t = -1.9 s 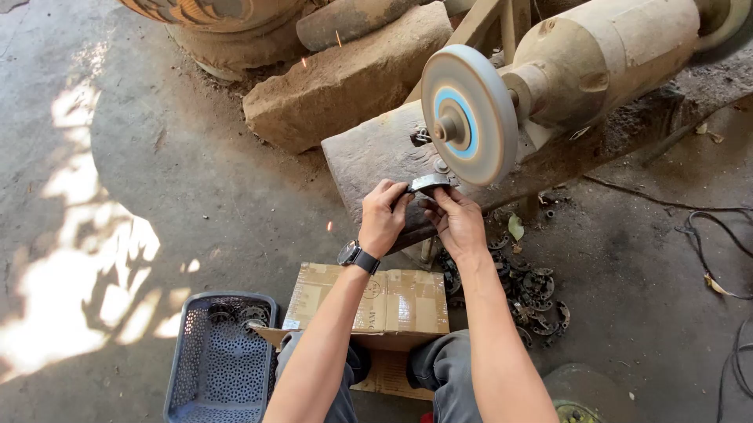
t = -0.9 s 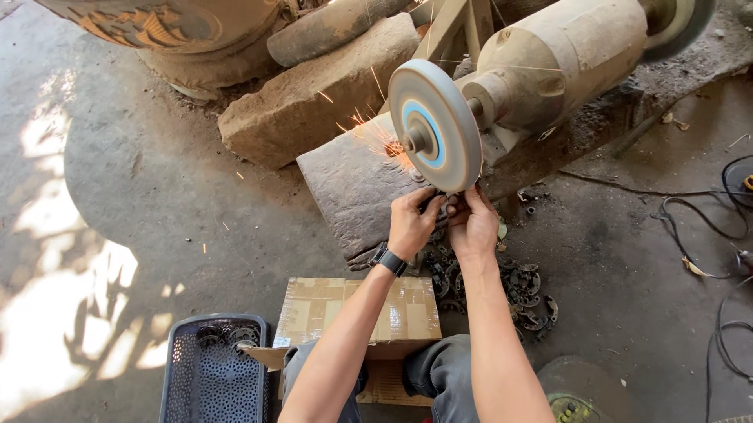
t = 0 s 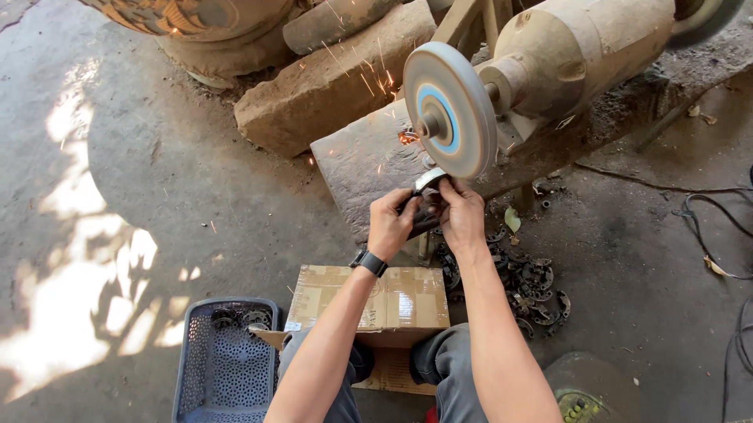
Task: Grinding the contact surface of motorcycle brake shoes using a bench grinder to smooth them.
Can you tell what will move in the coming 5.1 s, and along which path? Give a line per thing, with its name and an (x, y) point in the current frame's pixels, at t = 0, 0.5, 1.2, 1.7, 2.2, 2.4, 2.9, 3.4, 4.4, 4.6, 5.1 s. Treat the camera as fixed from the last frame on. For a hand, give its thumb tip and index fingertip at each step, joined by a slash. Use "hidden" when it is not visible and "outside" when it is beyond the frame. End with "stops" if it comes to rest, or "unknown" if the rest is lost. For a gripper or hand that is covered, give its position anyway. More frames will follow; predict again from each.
curved metal brake shoe: (429, 180) (435, 181) (436, 179) (430, 178) (418, 177) (422, 180) (429, 178) (436, 182) (440, 183) (440, 184) (448, 183)
left hand: (418, 199)/(414, 193) (427, 184)/(425, 175) (427, 182)/(426, 174) (420, 184)/(419, 176) (398, 189)/(398, 181) (406, 192)/(403, 184) (419, 189)/(416, 180) (429, 187)/(426, 178) (433, 194)/(430, 186) (435, 194)/(431, 186) (443, 192)/(438, 184)
right hand: (445, 179)/(438, 175) (455, 180)/(449, 178) (456, 179)/(450, 174) (449, 178)/(445, 171) (429, 184)/(423, 178) (436, 185)/(433, 177) (449, 179)/(444, 172) (461, 178)/(453, 172) (465, 175)/(458, 169) (466, 175)/(459, 171) (473, 173)/(466, 168)

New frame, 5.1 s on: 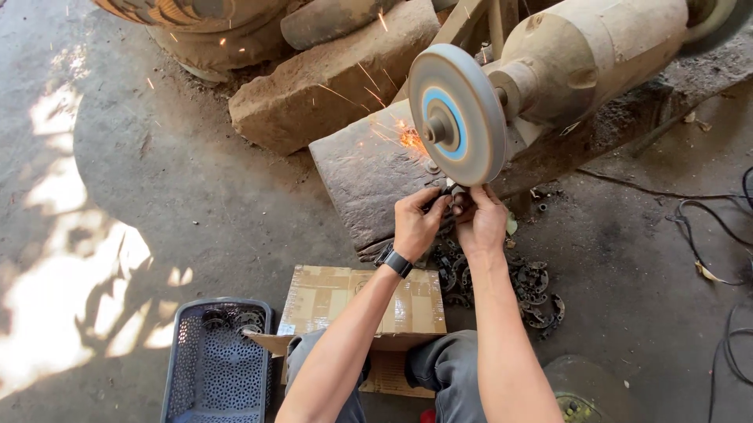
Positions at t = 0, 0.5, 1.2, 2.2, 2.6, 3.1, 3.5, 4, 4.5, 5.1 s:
curved metal brake shoe: (452, 188) (448, 188) (453, 192) (440, 182) (433, 180) (438, 180) (418, 176) (429, 180) (422, 180) (428, 185)
left hand: (447, 198)/(442, 189) (444, 204)/(442, 195) (447, 198)/(441, 194) (432, 202)/(428, 195) (417, 195)/(415, 188) (430, 188)/(426, 182) (399, 192)/(398, 184) (416, 197)/(415, 189) (408, 195)/(407, 186) (421, 201)/(417, 194)
right hand: (477, 178)/(469, 173) (470, 180)/(463, 178) (475, 180)/(470, 171) (457, 177)/(449, 174) (449, 183)/(442, 178) (461, 180)/(454, 173) (431, 181)/(424, 177) (447, 181)/(443, 179) (440, 181)/(435, 174) (448, 182)/(442, 176)

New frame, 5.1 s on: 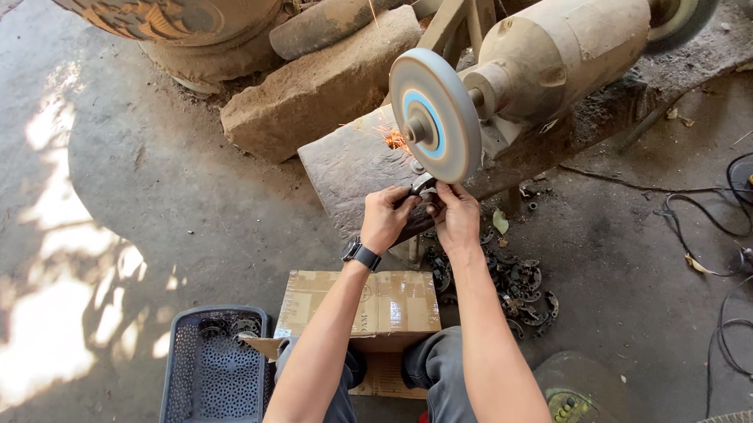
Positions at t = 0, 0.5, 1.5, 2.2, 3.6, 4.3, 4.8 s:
curved metal brake shoe: (422, 183) (417, 182) (416, 181) (435, 187) (431, 182) (421, 178) (360, 222)
left hand: (416, 199)/(412, 193) (409, 197)/(406, 186) (406, 195)/(402, 186) (420, 192)/(418, 189) (403, 198)/(413, 183) (400, 194)/(404, 179) (353, 258)/(354, 239)
right hand: (442, 181)/(437, 175) (435, 180)/(431, 174) (434, 181)/(430, 174) (452, 191)/(443, 188) (444, 185)/(439, 182) (438, 180)/(433, 175) (369, 209)/(362, 214)

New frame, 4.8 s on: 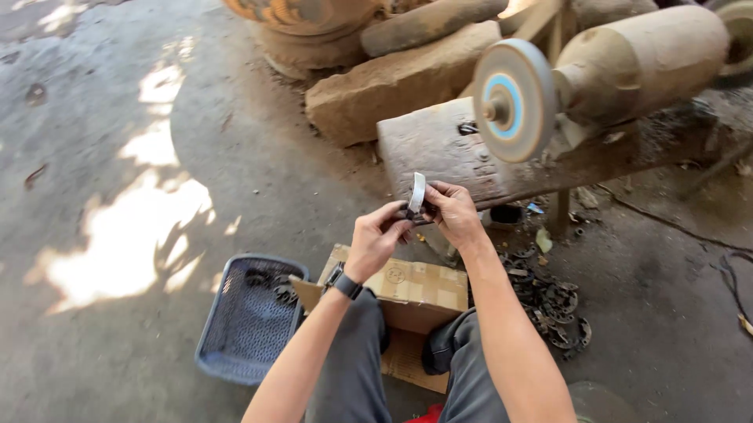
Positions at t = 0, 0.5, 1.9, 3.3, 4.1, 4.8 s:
curved metal brake shoe: (418, 194) (345, 253) (258, 301) hidden hidden hidden
taped cardboard box: (394, 291) (394, 291) (394, 291) (380, 279) (381, 305) (381, 305)
left hand: (407, 223)/(411, 206) (349, 289)/(351, 266) (262, 294)/(260, 301) (290, 282)/(285, 273) (325, 241)/(328, 232) (455, 302)/(452, 283)
right hand: (426, 185)/(419, 189) (350, 241)/(345, 247) (298, 219)/(296, 215) (492, 326)/(491, 315) (496, 356)/(496, 356) (458, 274)/(461, 269)

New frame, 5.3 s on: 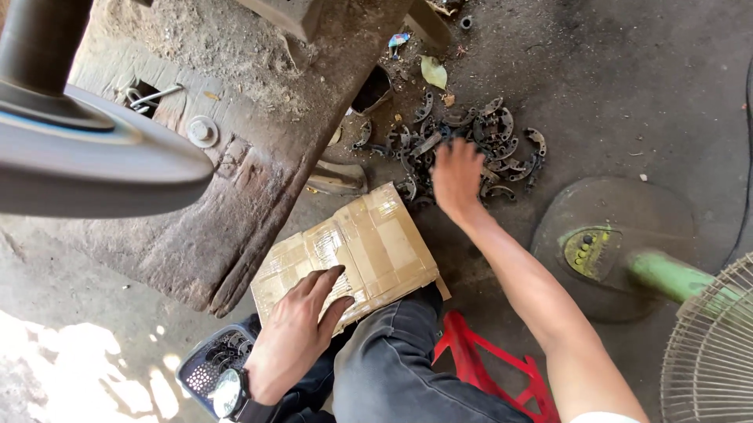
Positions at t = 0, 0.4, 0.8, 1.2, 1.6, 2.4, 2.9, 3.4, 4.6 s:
curved metal brake shoe: hidden hidden hidden hidden (407, 156) (297, 214) (256, 167) (238, 170) (223, 173)
left hand: (347, 302)/(337, 268) (351, 297)/(340, 265) (345, 293)/(335, 261) (347, 305)/(339, 274) (348, 329)/(342, 294) (266, 257)/(247, 229) (245, 217)/(231, 204) (203, 207)/(195, 200) (186, 197)/(182, 187)
right hand: (434, 167)/(447, 155) (419, 199)/(406, 178) (428, 195)/(445, 172) (422, 162)/(430, 145) (388, 173)/(390, 170) (319, 213)/(309, 185) (283, 150)/(271, 136) (273, 150)/(268, 141) (255, 146)/(248, 137)

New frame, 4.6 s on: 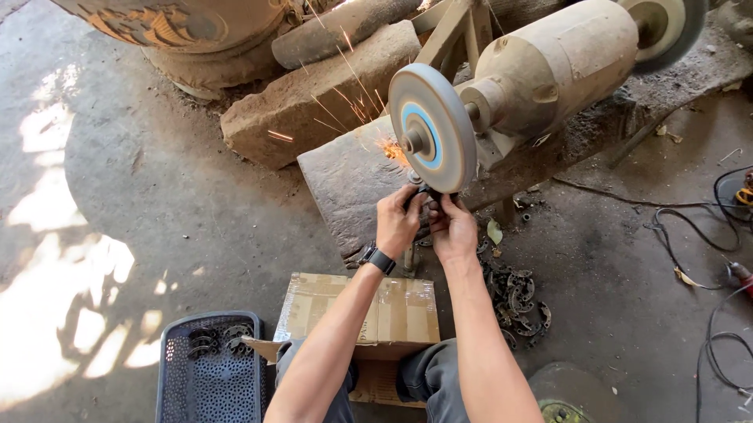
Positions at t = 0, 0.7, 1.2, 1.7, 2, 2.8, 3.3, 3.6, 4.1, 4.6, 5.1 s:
left hand: (422, 194)/(420, 188) (426, 201)/(423, 194) (420, 200)/(416, 190) (422, 203)/(421, 196) (409, 208)/(406, 200) (433, 200)/(430, 191) (409, 208)/(408, 201) (404, 206)/(404, 198) (413, 210)/(411, 204) (417, 208)/(417, 201) (404, 211)/(404, 204)

